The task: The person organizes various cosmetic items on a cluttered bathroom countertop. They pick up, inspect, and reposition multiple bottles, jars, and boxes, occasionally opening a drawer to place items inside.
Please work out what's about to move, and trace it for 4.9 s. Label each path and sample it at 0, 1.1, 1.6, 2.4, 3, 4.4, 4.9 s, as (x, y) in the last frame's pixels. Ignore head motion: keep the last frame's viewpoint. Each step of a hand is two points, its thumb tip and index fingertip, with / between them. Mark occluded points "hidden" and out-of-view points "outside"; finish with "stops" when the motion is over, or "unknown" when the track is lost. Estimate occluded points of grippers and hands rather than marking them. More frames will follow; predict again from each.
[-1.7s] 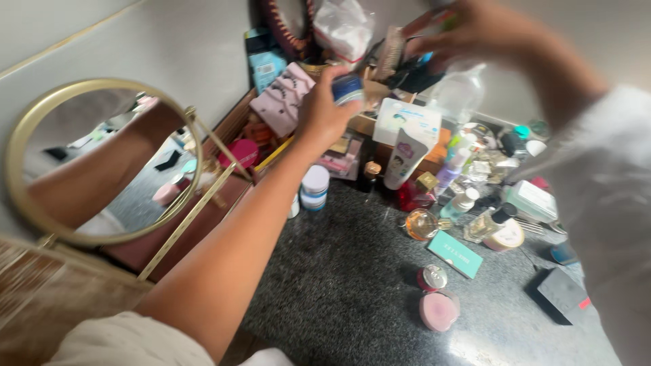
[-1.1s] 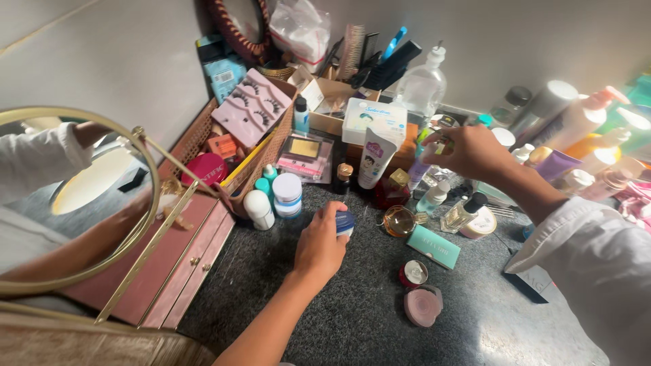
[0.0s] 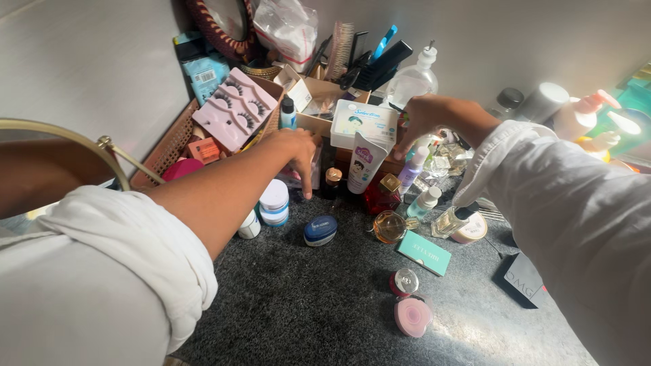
white cotton swab box: (363, 124) (363, 124) (363, 124) (363, 124) (363, 124) (323, 120) (246, 46)
brown wooden box: (393, 156) (379, 152) (330, 149) (331, 143) (326, 142) (323, 148) (315, 136)
left hand: (305, 198)/(290, 175) (322, 204)/(305, 158) (324, 190)/(299, 172) (317, 150)/(302, 153) (309, 149)/(291, 150) (295, 146)/(317, 96) (271, 49)/(254, 35)
right hand: (401, 160)/(415, 136) (392, 156)/(401, 150) (363, 145)/(379, 141) (360, 140)/(380, 139) (354, 142)/(376, 140) (348, 160)/(365, 133) (344, 155)/(370, 139)

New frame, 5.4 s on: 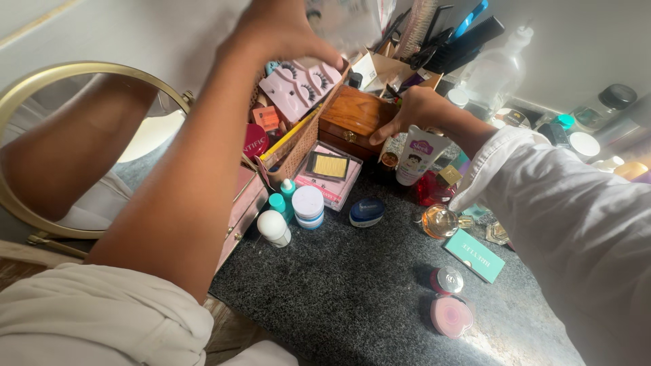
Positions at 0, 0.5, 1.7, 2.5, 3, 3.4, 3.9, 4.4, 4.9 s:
white cotton swab box: (343, 25) (332, 75) (371, 143) (378, 103) (384, 109) stops
brown wooden box: (354, 119) (388, 157) stops
blue hair serum bottle with black cap: (353, 81) hidden (456, 36) outside outside outside outside outside outside
green lighter and thin black stick: hidden hidden (522, 18) outside outside outside outside outside outside
left hand: (333, 67)/(313, 11) (315, 126)/(314, 46) (350, 173)/(363, 126) (355, 138)/(381, 58) (318, 253)/(305, 248) (305, 209)/(297, 207) (309, 212)/(309, 211) (298, 236)/(263, 221) (304, 231)/(280, 224)
right hand: (379, 145)/(411, 129) (373, 78)/(384, 66) (484, 32)/(495, 20) outside outside outside outside outside outside

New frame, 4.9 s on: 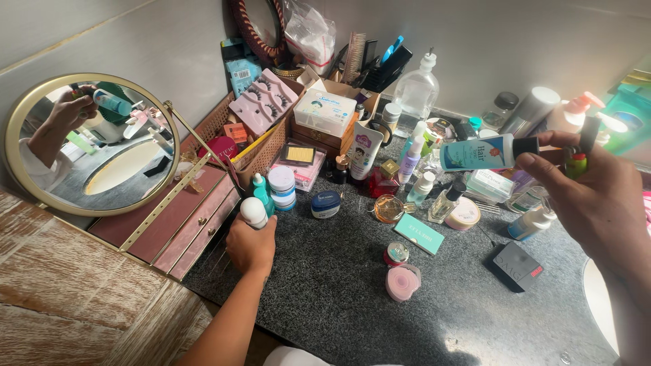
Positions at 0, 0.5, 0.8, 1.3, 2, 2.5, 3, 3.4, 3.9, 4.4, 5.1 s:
blue hair serum bottle with black cap: (484, 153) (491, 154) (493, 160) (498, 165) (459, 171) (481, 177) (491, 179) (511, 189) (516, 186) (528, 192) (476, 178)
white roll-on deodorant: (254, 213) (246, 198) (253, 223) (324, 154) (327, 160) (330, 165) stops
white Sleek tube with purple logo: (364, 153) (364, 153) (364, 153) (364, 153) (364, 153) (368, 121) (379, 107) stops
teal spray bottle with white cap: (411, 143) (411, 143) (411, 143) (411, 143) (411, 143) (411, 143) (411, 143) (389, 138) (362, 131) stops
black hair tie: (380, 133) (380, 133) (380, 133) (380, 133) (380, 133) (380, 133) (380, 133) hidden hidden hidden (277, 95)
green lighter and thin black stick: (579, 159) (589, 161) (590, 170) (595, 175) (538, 179) (561, 190) (571, 195) (591, 209) (598, 207) (613, 218) (557, 192)
left hand: (275, 217)/(253, 214) (265, 200)/(241, 202) (276, 220)/(253, 223) (341, 171)/(317, 154) (359, 161)/(347, 117) (370, 110)/(375, 102) (402, 103)/(424, 99) (419, 141)/(422, 133) (363, 121)/(369, 117) (389, 126)/(386, 126) (283, 105)/(284, 113)
right hand: (526, 162)/(541, 147) (531, 164)/(546, 149) (533, 169)/(546, 154) (537, 175)/(555, 163) (493, 179)/(504, 166) (517, 186)/(527, 173) (526, 190)/(538, 176) (544, 199)/(555, 190) (551, 198)/(563, 188) (563, 206)/(573, 199) (512, 188)/(524, 177)

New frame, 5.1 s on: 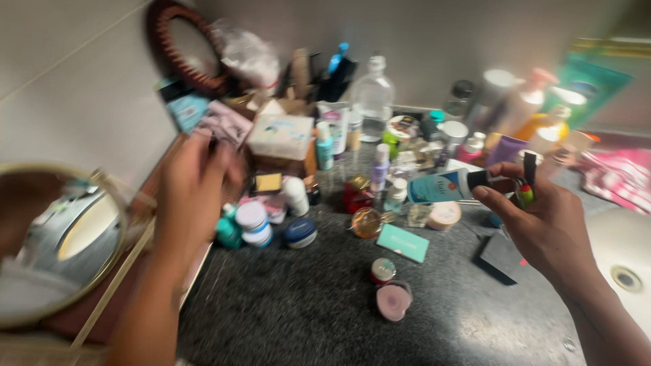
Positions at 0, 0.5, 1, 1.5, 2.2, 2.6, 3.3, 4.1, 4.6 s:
blue hair serum bottle with black cap: (445, 186) (381, 202) (395, 205) (408, 212) (472, 207) (502, 209) (547, 196) (472, 202) (362, 249)
black hair tie: (215, 147) (194, 287) (223, 295) (175, 284) (181, 285) (184, 307) hidden hidden hidden
pink jewelry box drawer: hidden (176, 278) (187, 284) (195, 284) stops
black hair clip: hidden hidden hidden hidden hidden hidden hidden (315, 129) (192, 249)
green lighter and thin black stick: (526, 190) (457, 191) (471, 192) (487, 204) (561, 214) (585, 215) (641, 217) (554, 207) (416, 229)
left hand: (225, 153)/(229, 160) (187, 269)/(195, 273) (217, 271)/(230, 289) (176, 272)/(172, 265) (208, 286)/(190, 274) (300, 216)/(286, 195) (421, 184)/(420, 171) (320, 120)/(304, 133) (199, 257)/(177, 250)
right hand: (481, 193)/(492, 177) (417, 204)/(425, 184) (431, 205)/(437, 184) (446, 215)/(454, 194) (514, 216)/(523, 200) (539, 218)/(550, 199) (587, 206)/(598, 192) (511, 211)/(515, 190) (384, 246)/(389, 226)

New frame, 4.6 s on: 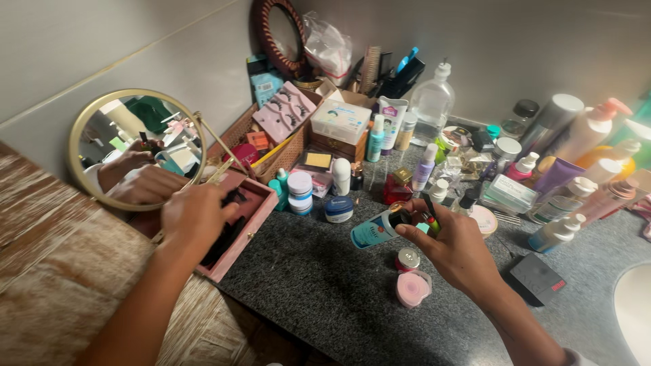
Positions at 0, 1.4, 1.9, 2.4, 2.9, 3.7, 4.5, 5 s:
blue-lidded Vaseline jar: (339, 209) (339, 209) (339, 209) (339, 209) (339, 209) (339, 209) (339, 205) (338, 194)
blue hair serum bottle with black cap: (377, 230) (364, 236) (319, 224) (344, 206) (377, 142) (370, 146) stops
pink jewelry box drawer: (239, 222) (245, 208) (240, 202) (220, 226) stops
lavender spray bottle: (424, 168) (424, 168) (424, 168) (424, 168) (424, 168) (407, 148) (361, 148) (361, 148)
green lighter and thin black stick: (431, 221) (416, 226) (359, 213) (387, 192) hidden hidden hidden hidden
left hand: (235, 208)/(219, 199) (258, 237)/(253, 217) (234, 230)/(234, 216) (280, 219)/(278, 200) (357, 242)/(355, 228) (347, 226)/(331, 213) (352, 218)/(328, 201) (354, 198)/(318, 200)
right hand: (398, 229)/(407, 214) (383, 234)/(391, 215) (330, 221)/(337, 205) (360, 204)/(365, 193) (383, 136)/(383, 123) (411, 149)/(414, 140) (377, 176)/(381, 163) (402, 201)/(399, 171)

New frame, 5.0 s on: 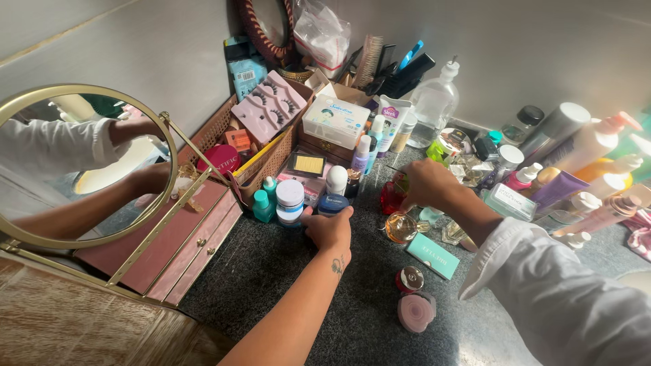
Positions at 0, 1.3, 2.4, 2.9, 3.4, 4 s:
red perfume bottle with gold cap: (395, 193) (386, 161) hidden hidden hidden hidden
clear square perfume bottle: hidden (428, 180) (387, 167) (387, 167) (387, 167) hidden
glass perfume bottle with black cap: (481, 160) hidden (469, 166) (459, 171) (456, 161) (427, 123)
beige foundation bottle with silver cap: (403, 134) (403, 134) (403, 134) hidden hidden (414, 147)
left hand: (351, 211)/(309, 210) (430, 327)/(423, 276) (436, 329)/(427, 273) (427, 150)/(428, 141) (404, 132)/(403, 125) (406, 154)/(394, 138)
right hand: (402, 214)/(399, 180) (434, 192)/(439, 170) (460, 164)/(492, 148) (455, 177)/(475, 149) (453, 173)/(473, 155) (424, 134)/(441, 113)

